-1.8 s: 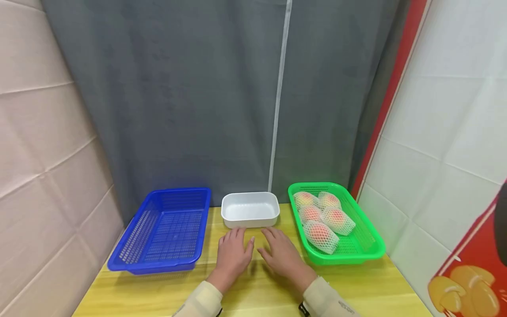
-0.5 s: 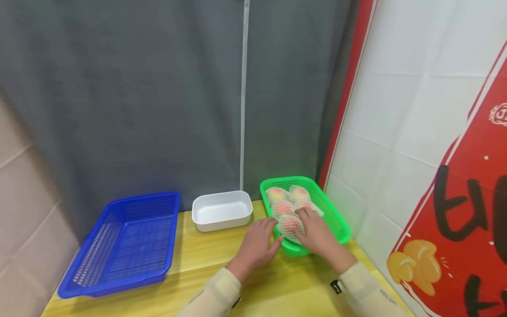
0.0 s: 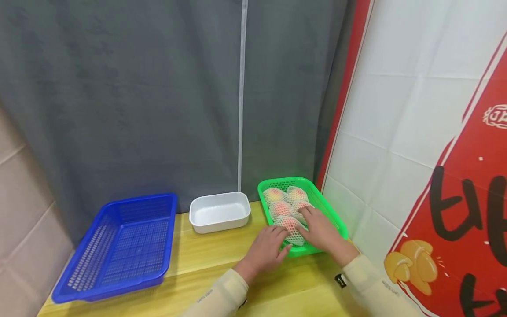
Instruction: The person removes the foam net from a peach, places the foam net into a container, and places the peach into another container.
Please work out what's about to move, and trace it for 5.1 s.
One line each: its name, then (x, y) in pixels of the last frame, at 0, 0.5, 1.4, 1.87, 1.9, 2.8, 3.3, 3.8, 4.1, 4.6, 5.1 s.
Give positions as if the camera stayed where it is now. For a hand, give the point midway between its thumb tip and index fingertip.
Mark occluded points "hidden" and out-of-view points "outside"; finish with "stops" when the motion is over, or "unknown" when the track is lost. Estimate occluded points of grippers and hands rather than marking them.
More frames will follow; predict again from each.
pink-orange peach: (289, 228) (289, 228) (286, 226) (286, 226) (286, 226) (284, 226) (284, 227) (285, 223) (286, 217) stops
white foam net: (291, 230) (291, 230) (288, 229) (287, 229) (287, 229) (285, 228) (284, 227) (284, 223) (285, 217) stops
left hand: (290, 241) (294, 252) (294, 254) (294, 254) (294, 254) (294, 254) (294, 254) (294, 254) (294, 254) (294, 254) (287, 248)
right hand: (297, 220) (294, 219) (284, 227) (282, 228) (282, 228) (279, 232) (279, 231) (282, 225) (283, 220) stops

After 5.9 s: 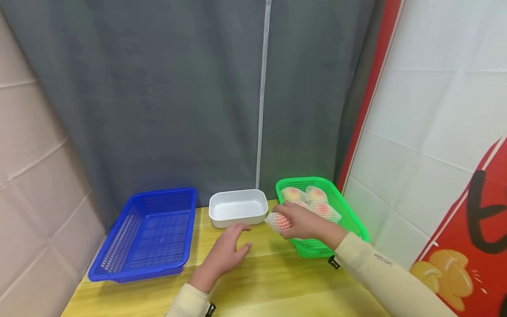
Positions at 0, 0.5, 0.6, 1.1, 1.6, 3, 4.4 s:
pink-orange peach: (281, 223) (264, 230) (261, 230) (249, 233) (244, 236) (241, 248) (244, 246)
white foam net: (280, 223) (262, 230) (259, 230) (247, 233) (243, 236) (240, 248) (245, 247)
left hand: (250, 239) (234, 235) (232, 234) (227, 230) (227, 230) (231, 235) (229, 235)
right hand: (276, 226) (260, 234) (256, 235) (245, 237) (241, 241) (235, 253) (251, 236)

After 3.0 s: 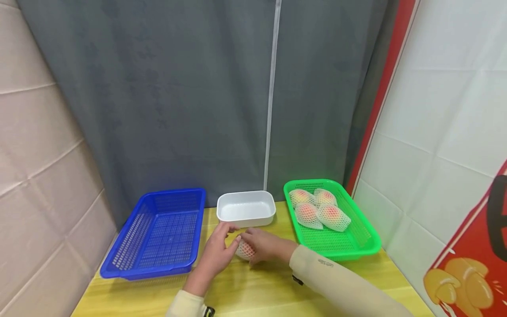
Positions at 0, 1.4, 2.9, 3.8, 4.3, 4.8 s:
pink-orange peach: (248, 249) (252, 248) (252, 247) (260, 231) (261, 230) (256, 233)
white foam net: (247, 249) (252, 248) (250, 248) (258, 232) (259, 231) (255, 235)
right hand: (242, 255) (258, 238) (250, 248) (258, 232) (259, 232) (254, 235)

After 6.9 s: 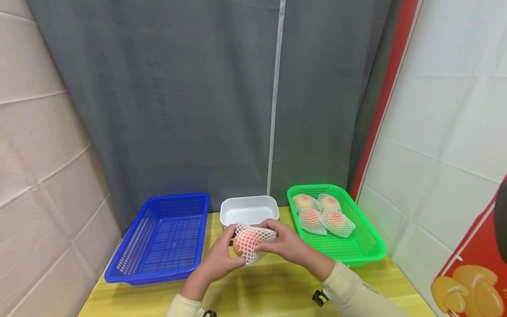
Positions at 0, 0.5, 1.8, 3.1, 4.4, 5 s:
white foam net: (253, 241) (256, 242) (259, 225) (252, 200) (248, 214) (249, 214)
right hand: (254, 242) (256, 243) (265, 223) (258, 198) (255, 220) (257, 219)

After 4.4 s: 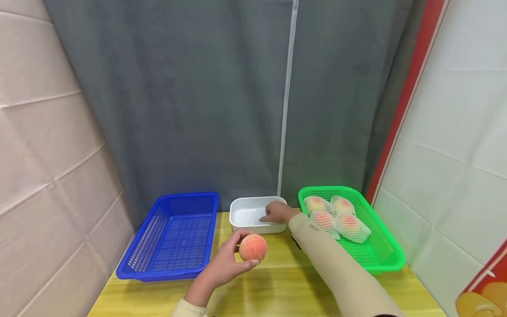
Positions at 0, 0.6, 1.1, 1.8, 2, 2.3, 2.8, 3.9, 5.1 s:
pink-orange peach: (253, 248) (252, 248) (250, 248) (251, 245) (250, 245) (248, 245) (248, 246) (220, 233) (189, 204)
left hand: (256, 251) (255, 251) (254, 250) (255, 248) (253, 247) (252, 247) (253, 248) (223, 234) (190, 204)
right hand: (264, 221) (267, 220) (267, 221) (266, 217) (265, 222) (268, 229) (273, 258) (274, 270) (276, 278)

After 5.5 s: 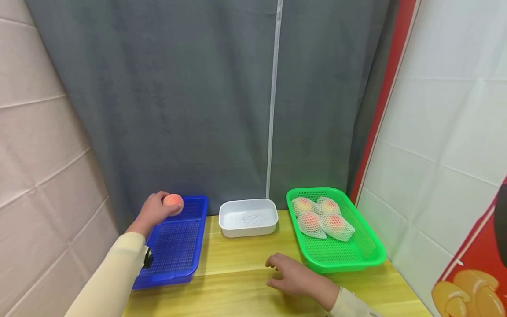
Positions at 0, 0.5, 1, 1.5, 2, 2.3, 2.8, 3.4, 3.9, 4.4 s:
pink-orange peach: (173, 204) (162, 200) (161, 204) (164, 211) (166, 216) (166, 217) (165, 219) (163, 220) (164, 219) hidden
left hand: (172, 203) (158, 199) (157, 205) (160, 215) (161, 218) (160, 218) (159, 221) (156, 219) (156, 216) (169, 204)

